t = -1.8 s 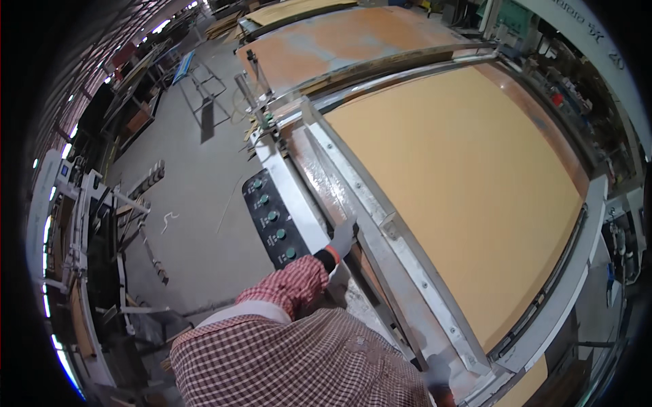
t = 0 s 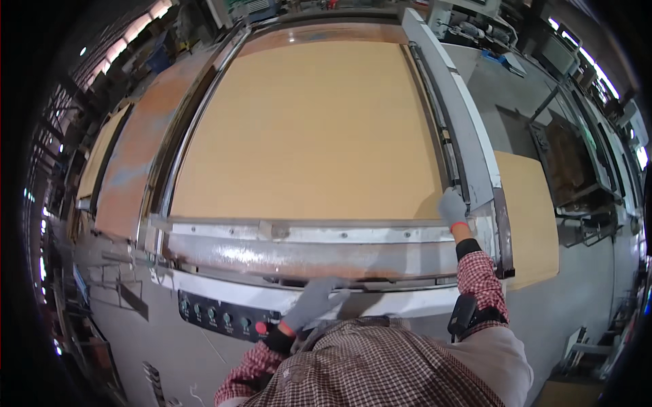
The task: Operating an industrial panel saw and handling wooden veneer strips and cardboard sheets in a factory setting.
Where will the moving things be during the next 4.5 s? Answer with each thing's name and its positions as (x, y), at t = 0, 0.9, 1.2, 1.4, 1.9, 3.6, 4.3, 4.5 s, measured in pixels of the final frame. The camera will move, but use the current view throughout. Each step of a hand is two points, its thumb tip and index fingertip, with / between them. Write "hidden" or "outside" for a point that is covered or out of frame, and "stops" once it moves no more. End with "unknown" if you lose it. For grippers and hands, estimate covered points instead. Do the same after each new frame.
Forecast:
long square metal tube: (178, 127) (178, 127) (178, 127) (178, 127) (178, 127) (166, 160) (149, 167) (145, 153)
bundle of thin tan offcut strips: hidden hidden hidden hidden (168, 160) (168, 160) (158, 165) (156, 143)
left hand: (344, 287)/(341, 277) (207, 399)/(207, 401) (184, 355)/(185, 353) (165, 329)/(168, 329) (139, 229)/(135, 222) (159, 214)/(158, 196) (149, 211)/(151, 195) (141, 202)/(151, 194)
right hand: (447, 193)/(451, 191) (232, 318)/(219, 300) (203, 318)/(198, 307) (214, 313)/(209, 298) (215, 314)/(227, 313) (158, 318)/(167, 318) (155, 221)/(157, 219) (151, 226)/(155, 223)

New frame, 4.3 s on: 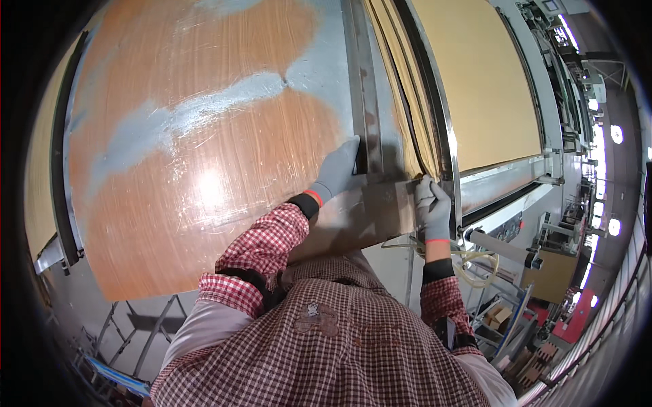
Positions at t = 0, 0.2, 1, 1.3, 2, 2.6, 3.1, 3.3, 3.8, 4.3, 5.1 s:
long square metal tube: (362, 81) (371, 54) (349, 29) (361, 27) (353, 26) (397, 53) (409, 67) (403, 56) stops
bundle of thin tan offcut strips: (404, 86) (407, 66) stops
stack of smooth tan sheets: (479, 81) (479, 81) (479, 81) (479, 81) (479, 81) (479, 81) (479, 81) (479, 81) (479, 81) (479, 81) (484, 69)
worn orange sliding saw table: (209, 112) (209, 112) (209, 112) (209, 112) (209, 112) (209, 112) (209, 112) (209, 112) (209, 112) (209, 112) (209, 84)
left hand: (363, 170)/(357, 138) (375, 160)/(377, 137) (361, 63)/(348, 52) (367, 26)/(358, 22) (360, 23)/(355, 17) (387, 94)/(385, 84) (389, 165)/(391, 145) (390, 165)/(389, 151) (405, 170)/(402, 158) (384, 173)/(373, 160) (343, 213)/(337, 207)
right hand: (430, 184)/(422, 179) (403, 195)/(395, 186) (396, 187)/(394, 180) (392, 151)/(384, 144) (398, 145)/(392, 152) (393, 210)/(391, 200) (456, 285)/(455, 285) (486, 258)/(493, 251) (493, 249)/(497, 239) (470, 260)/(481, 248) (449, 155)/(454, 141)

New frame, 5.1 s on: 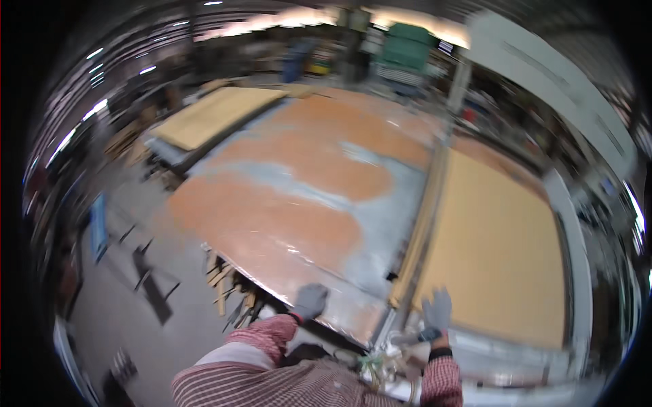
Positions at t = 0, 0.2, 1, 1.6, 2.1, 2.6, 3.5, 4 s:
long square metal tube: (416, 222) (416, 222) (416, 222) (416, 222) (416, 222) (416, 222) (399, 222) (378, 225)
stack of smooth tan sheets: (499, 249) (490, 240) (490, 252) (496, 261) (478, 290) (490, 265) (485, 284) (481, 271)
worn orange sliding saw table: (311, 188) (305, 191) (327, 189) (307, 194) (307, 201) (316, 200) stops
left hand: (323, 298)/(323, 293) (321, 302)/(322, 295) (326, 286)/(328, 278) (331, 275)/(333, 269) (300, 307)/(303, 303) (319, 289)/(322, 286) (375, 267)/(377, 255) (370, 278)/(373, 273)
right hand: (425, 299)/(436, 290) (417, 306)/(432, 295) (412, 294)/(426, 284) (423, 286)/(437, 276) (403, 313)/(410, 306) (421, 298)/(428, 290) stops

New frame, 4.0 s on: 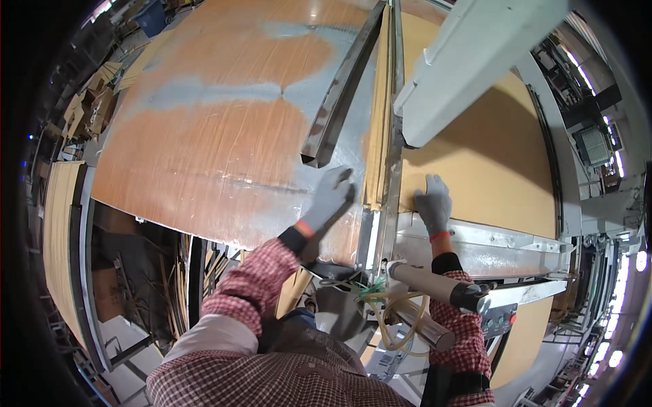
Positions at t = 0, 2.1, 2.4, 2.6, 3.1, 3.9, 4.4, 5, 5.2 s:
long square metal tube: (343, 86) (343, 86) (343, 86) (343, 86) (344, 72) (385, 81) (324, 91) hidden hidden
bundle of thin tan offcut strips: (379, 112) outside (166, 313) (163, 289) hidden hidden hidden hidden hidden
stack of smooth tan sheets: (479, 142) (454, 120) (477, 112) (436, 118) (473, 116) (489, 123) (489, 123) hidden hidden
worn orange sliding saw table: (234, 102) (225, 139) (255, 136) (211, 148) (227, 109) (287, 12) stops
left hand: (341, 180)/(342, 173) outside (179, 294)/(177, 292) (230, 277)/(222, 270) (308, 192)/(303, 165) (347, 214)/(345, 183) outside (118, 371)/(118, 365) (132, 387)/(134, 385)
right hand: (421, 191)/(428, 178) (437, 199)/(444, 184) (441, 201)/(444, 188) (442, 199)/(444, 185) (425, 202)/(434, 184) (452, 180)/(455, 169) (243, 385)/(240, 377) (123, 359)/(124, 354) (95, 340)/(97, 335)

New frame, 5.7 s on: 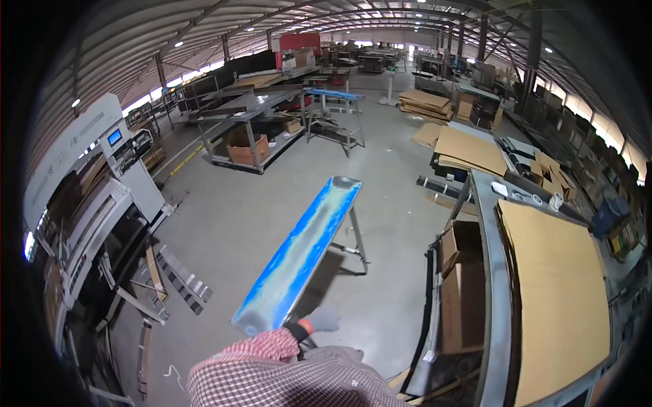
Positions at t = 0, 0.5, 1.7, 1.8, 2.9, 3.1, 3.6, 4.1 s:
long square metal tube: hidden (536, 223) (536, 223) (536, 223) (551, 235) (550, 238) (530, 237) hidden
left hand: (336, 325)/(337, 320) (499, 237)/(501, 232) (539, 212)/(532, 206) (538, 212)/(532, 205) (521, 214)/(521, 213) (516, 212)/(516, 212) (486, 198)/(489, 202) (437, 143)/(436, 143)
right hand: (527, 394)/(532, 394) outside (561, 401)/outside (560, 403)/outside (475, 213)/(479, 216) (464, 205)/(468, 211) (445, 171)/(449, 176) (450, 135)/(456, 135)

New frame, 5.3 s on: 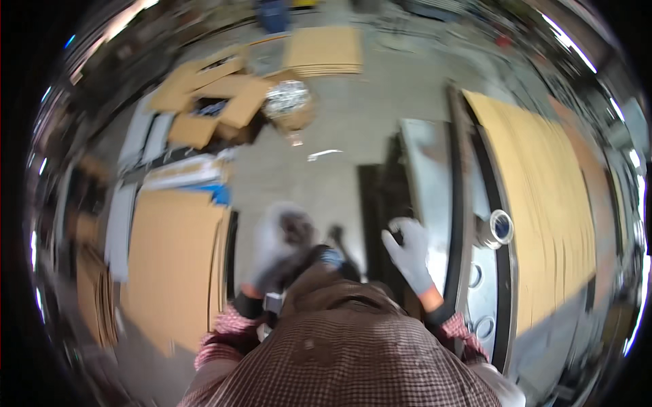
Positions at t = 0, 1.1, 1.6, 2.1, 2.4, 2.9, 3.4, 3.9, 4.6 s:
long square metal tube: (461, 203) (465, 165) (457, 92) (450, 96) (454, 94) (454, 95) (458, 92) (445, 104) (441, 109)
right hand: (391, 230)/(398, 230) (454, 181)/(466, 185) (449, 101)/(456, 101) (434, 93)/(434, 98) (460, 127)/(461, 134) (457, 126)/(460, 136) (462, 120)/(464, 132) stops

